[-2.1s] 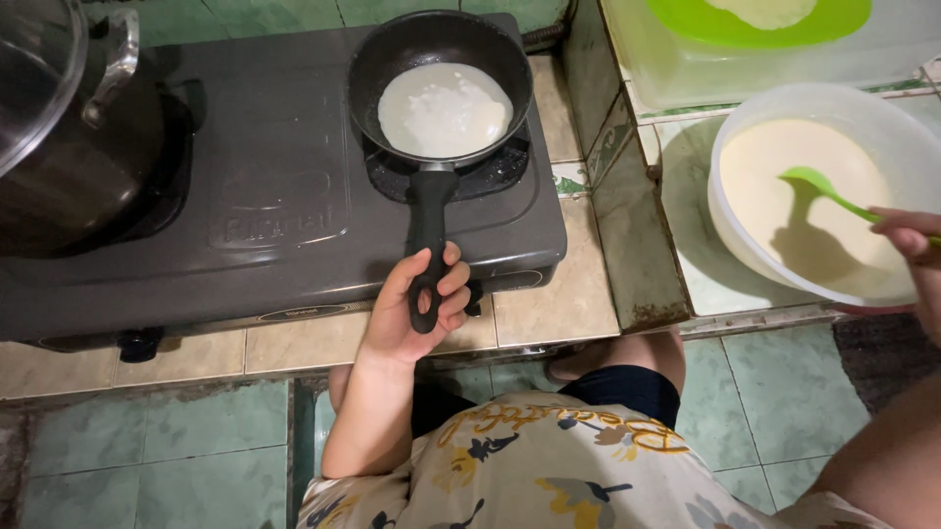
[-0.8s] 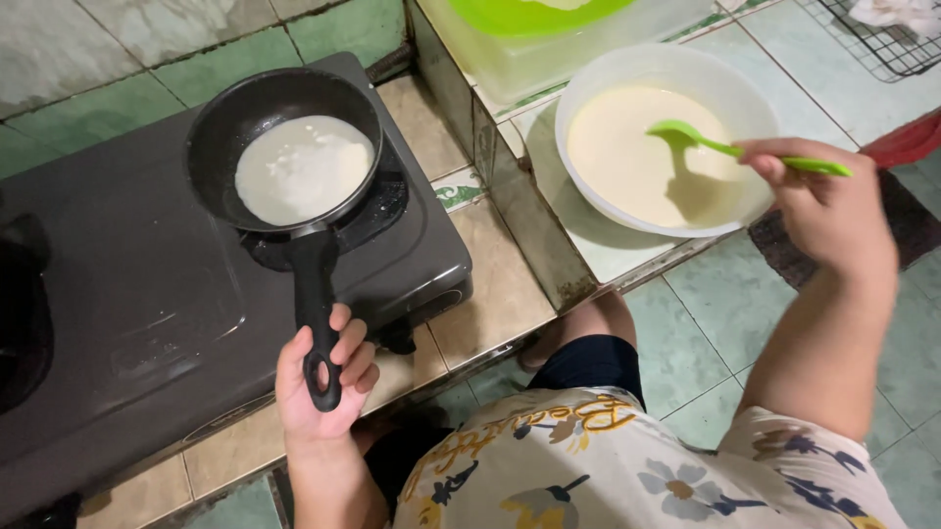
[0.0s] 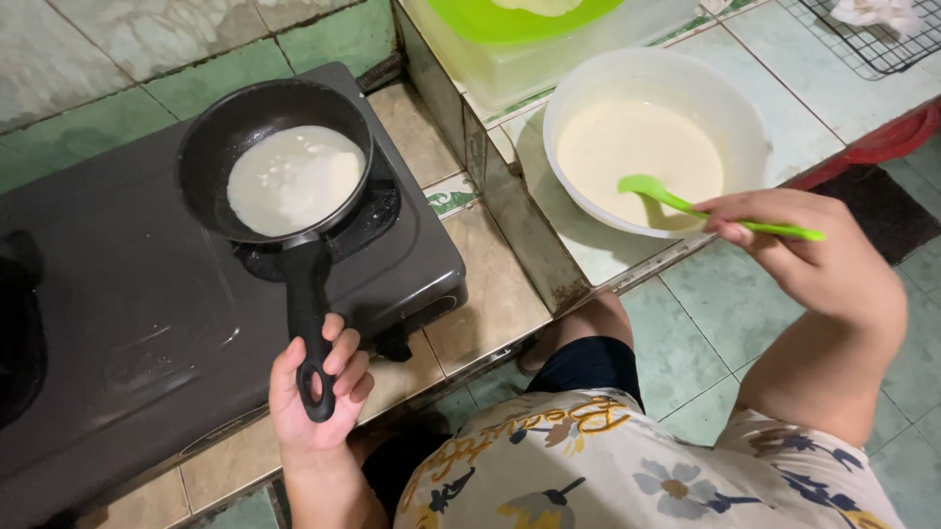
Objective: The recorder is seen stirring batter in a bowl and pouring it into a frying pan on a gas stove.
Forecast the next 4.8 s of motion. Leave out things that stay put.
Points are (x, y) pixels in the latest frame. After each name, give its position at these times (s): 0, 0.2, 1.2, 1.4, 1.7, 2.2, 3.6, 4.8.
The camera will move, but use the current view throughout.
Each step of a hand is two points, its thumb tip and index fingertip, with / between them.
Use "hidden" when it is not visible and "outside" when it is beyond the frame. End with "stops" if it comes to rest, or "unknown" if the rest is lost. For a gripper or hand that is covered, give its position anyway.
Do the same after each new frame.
green plastic ladle: (703, 213) (708, 214) (752, 105) (792, 125) (809, 163) (775, 117) (651, 95) (631, 188)
left hand: (293, 347)/(327, 337) (293, 348)/(326, 338) (287, 349)/(322, 340) (288, 351)/(323, 341) (290, 353)/(325, 343) (400, 318)/(420, 315) (538, 124)/(536, 91) (540, 126)/(537, 95)
right hand: (723, 231)/(705, 211) (727, 231)/(712, 218) (804, 124)/(782, 120) (846, 140)/(835, 143) (872, 171)/(858, 172) (818, 137)/(806, 130) (640, 109)/(647, 70) (646, 206)/(638, 192)

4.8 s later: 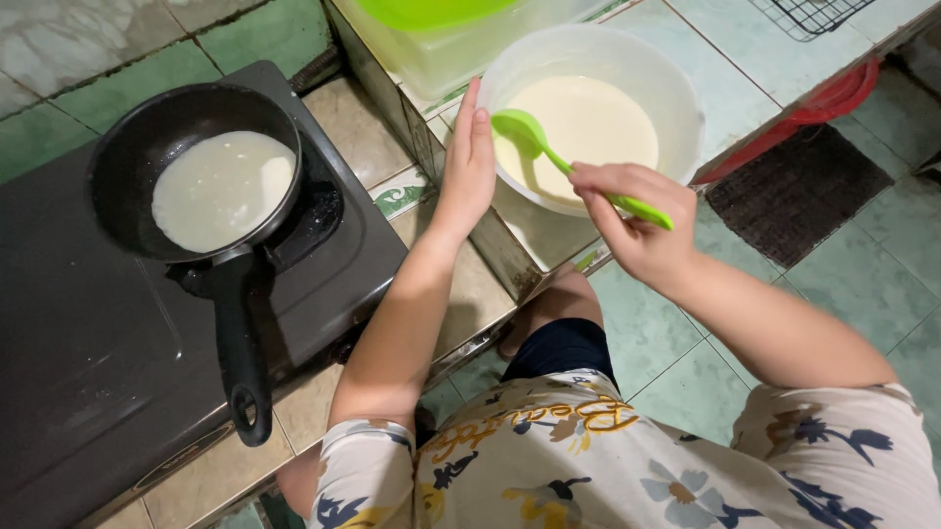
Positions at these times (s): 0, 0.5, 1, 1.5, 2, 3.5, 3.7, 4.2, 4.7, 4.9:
green plastic ladle: (573, 172) (653, 217) (644, 113) (602, 103) (550, 117) (615, 208) (667, 215) (640, 116) (573, 120) (557, 124)
right hand: (590, 189)/(580, 175) (692, 247)/(677, 236) (646, 139)/(650, 120) (572, 160)/(584, 143) (551, 181)/(544, 168) (658, 241)/(630, 239) (721, 244)/(685, 245) (639, 159)/(648, 135) (560, 174)/(566, 159) (556, 178)/(555, 163)

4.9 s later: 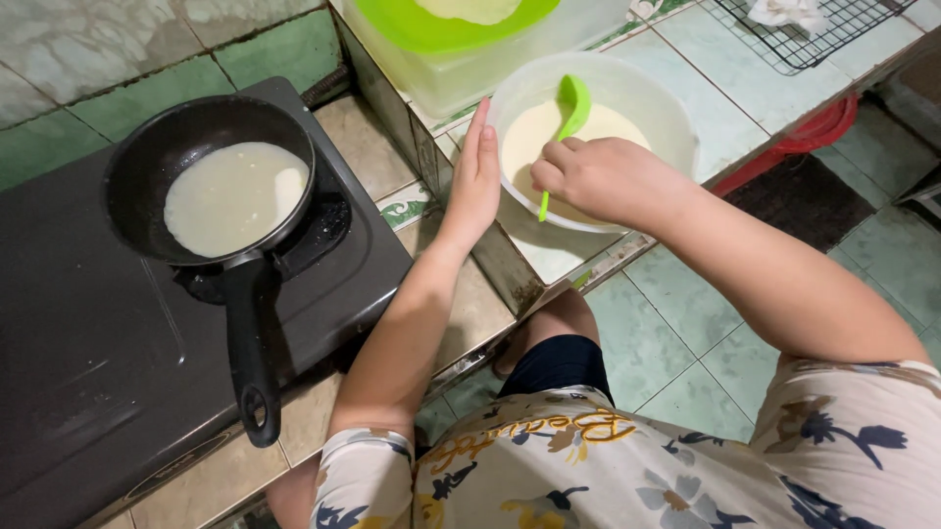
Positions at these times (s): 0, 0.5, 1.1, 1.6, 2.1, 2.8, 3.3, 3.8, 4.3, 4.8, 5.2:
green plastic ladle: (562, 138) (547, 150) (614, 210) (712, 179) (630, 138) (663, 105) (718, 122) (635, 119) (686, 159) (680, 159) (638, 132)
right hand: (560, 189)/(559, 175) (557, 207)/(548, 191) (661, 244)/(638, 235) (772, 199)/(746, 195) (677, 148)/(672, 153) (702, 121)/(708, 126) (754, 137)/(762, 144) (667, 144)/(660, 135) (712, 207)/(706, 180) (735, 217)/(690, 173) (656, 165)/(632, 157)

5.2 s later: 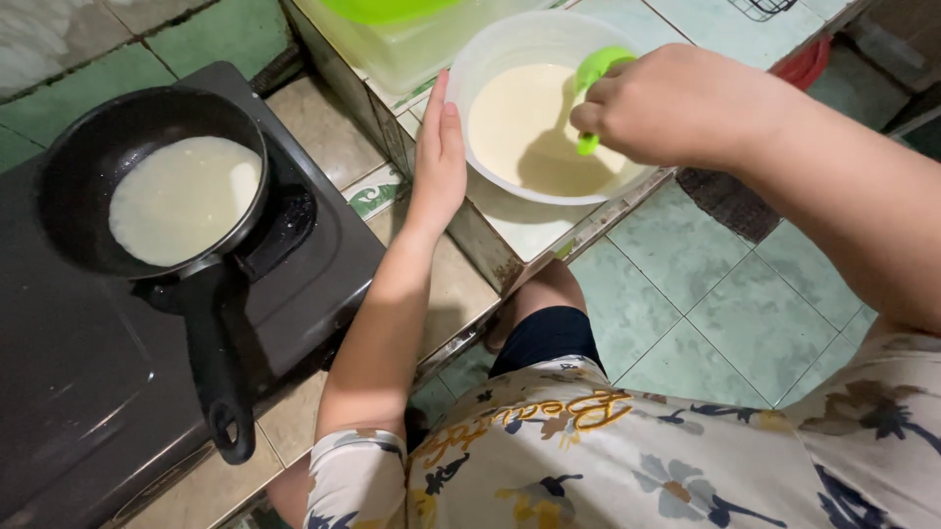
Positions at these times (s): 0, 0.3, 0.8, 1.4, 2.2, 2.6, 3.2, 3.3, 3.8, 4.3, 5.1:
green plastic ladle: (593, 96) (544, 157) (551, 125) (525, 152) (543, 114) (545, 151) (514, 161) (506, 141) (526, 85) (551, 88) (587, 136)
right hand: (614, 130)/(590, 123) (558, 169)/(565, 151) (530, 134)/(559, 122) (541, 168)/(544, 150) (550, 125)/(542, 110) (559, 161)/(557, 146) (519, 190)/(545, 172) (507, 171)/(541, 160) (518, 54)/(525, 70) (544, 61)/(550, 74) (612, 169)/(580, 147)

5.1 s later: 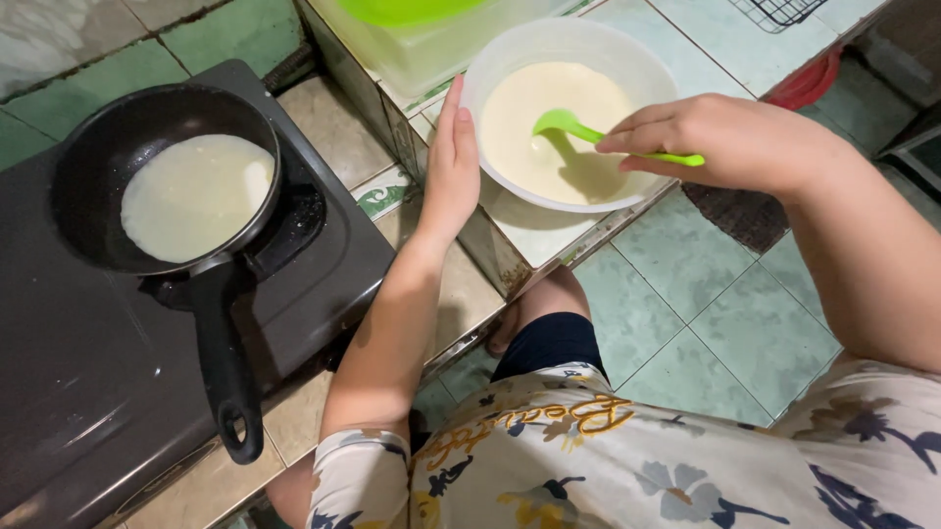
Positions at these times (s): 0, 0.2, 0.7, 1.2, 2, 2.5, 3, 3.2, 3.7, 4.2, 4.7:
green plastic ladle: (606, 140) (597, 125) (652, 151) (701, 183) (641, 122) (581, 129) (649, 181) (633, 177) (568, 126) (619, 95) (571, 113)
right hand: (631, 174)/(598, 151) (625, 158)/(592, 136) (662, 171)/(650, 156) (735, 211)/(706, 187) (667, 151)/(639, 135) (603, 145)/(588, 129) (673, 200)/(654, 184) (662, 188)/(642, 172) (579, 135)/(570, 124) (619, 89)/(619, 84) (579, 128)/(573, 116)

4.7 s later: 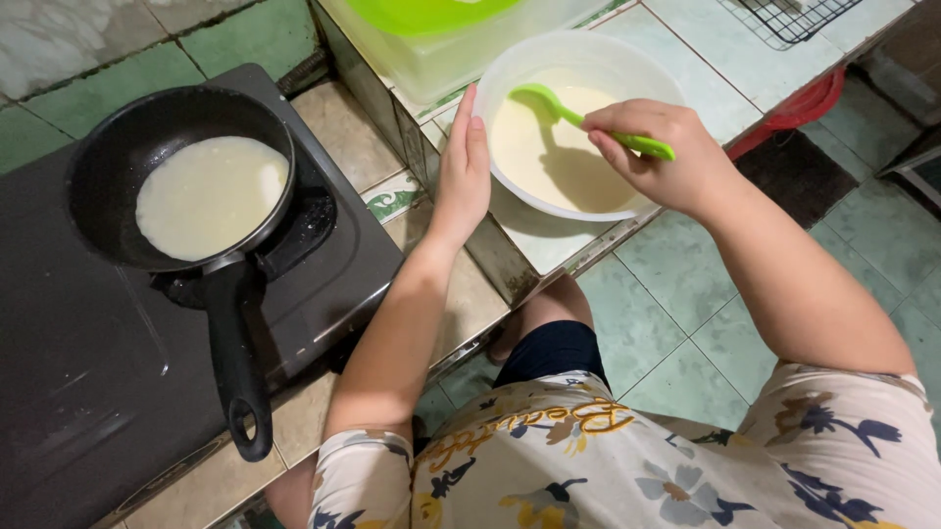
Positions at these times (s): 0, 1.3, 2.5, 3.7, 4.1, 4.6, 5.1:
green plastic ladle: (585, 123) (606, 119) (625, 137) (619, 174) (646, 148) (624, 179) (611, 131)
right hand: (593, 138)/(588, 126) (599, 139)/(602, 125) (637, 164)/(623, 146) (635, 193)/(618, 181) (656, 172)/(642, 157) (641, 200)/(626, 188) (621, 155)/(609, 139)

